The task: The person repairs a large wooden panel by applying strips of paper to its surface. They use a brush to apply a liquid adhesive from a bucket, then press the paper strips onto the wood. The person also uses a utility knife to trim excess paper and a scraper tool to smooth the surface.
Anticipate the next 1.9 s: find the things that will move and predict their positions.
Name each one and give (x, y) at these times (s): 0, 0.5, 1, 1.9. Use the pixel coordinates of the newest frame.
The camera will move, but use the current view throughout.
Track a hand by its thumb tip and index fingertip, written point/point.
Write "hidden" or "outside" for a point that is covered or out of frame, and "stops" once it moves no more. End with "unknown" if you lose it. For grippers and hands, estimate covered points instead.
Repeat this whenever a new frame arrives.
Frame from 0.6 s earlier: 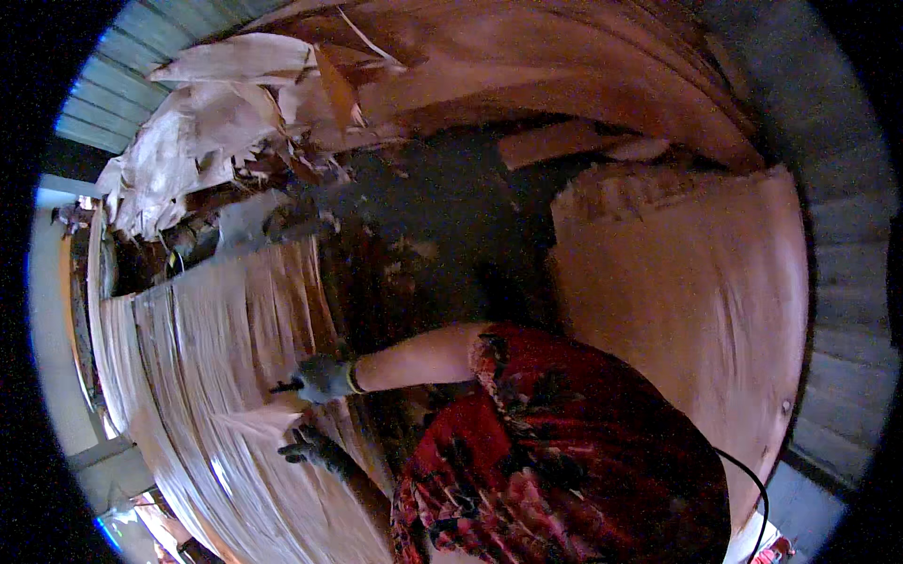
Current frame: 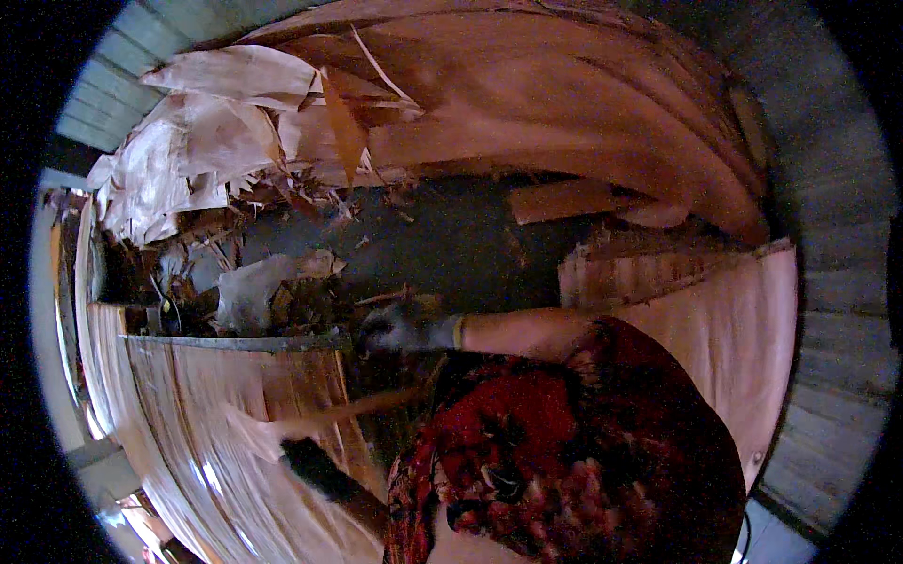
narrow tapered veneer scrap: (299, 426) (312, 446) (347, 436) outside
wide veneer paper strip: (515, 148) (515, 148) (537, 115) (241, 165)
left hand: (307, 438)/(287, 452) (303, 459)/(284, 465) (309, 465)/(302, 464) outside
right hand: (377, 338)/(369, 330) (622, 169)/(616, 168) (646, 126)/(638, 118) (234, 204)/(230, 200)

